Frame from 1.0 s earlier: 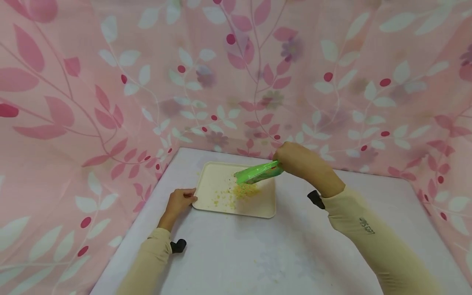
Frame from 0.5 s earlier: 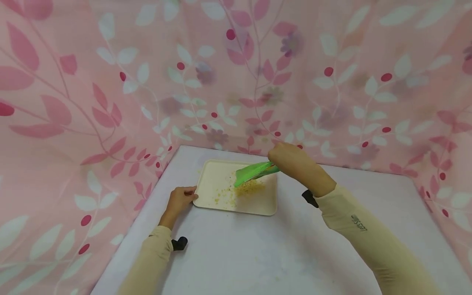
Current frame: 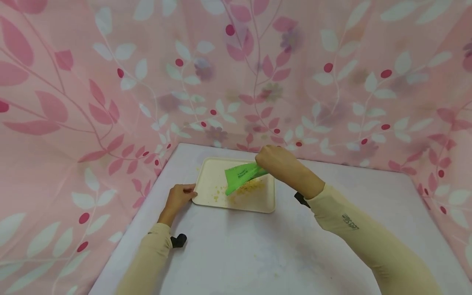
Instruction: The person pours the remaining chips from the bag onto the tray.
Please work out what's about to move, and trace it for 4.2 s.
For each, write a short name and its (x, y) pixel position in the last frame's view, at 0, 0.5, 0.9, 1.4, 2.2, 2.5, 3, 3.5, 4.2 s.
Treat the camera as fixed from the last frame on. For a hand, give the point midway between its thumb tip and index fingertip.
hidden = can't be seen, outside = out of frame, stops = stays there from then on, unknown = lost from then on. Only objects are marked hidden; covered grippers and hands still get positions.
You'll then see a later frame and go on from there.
green chip bag: (244, 175) (251, 173) (254, 173) (255, 174) (255, 171) (259, 174) (256, 171) (257, 170) hidden
right hand: (267, 164) (273, 166) (276, 165) (275, 166) (276, 166) (277, 164) stops

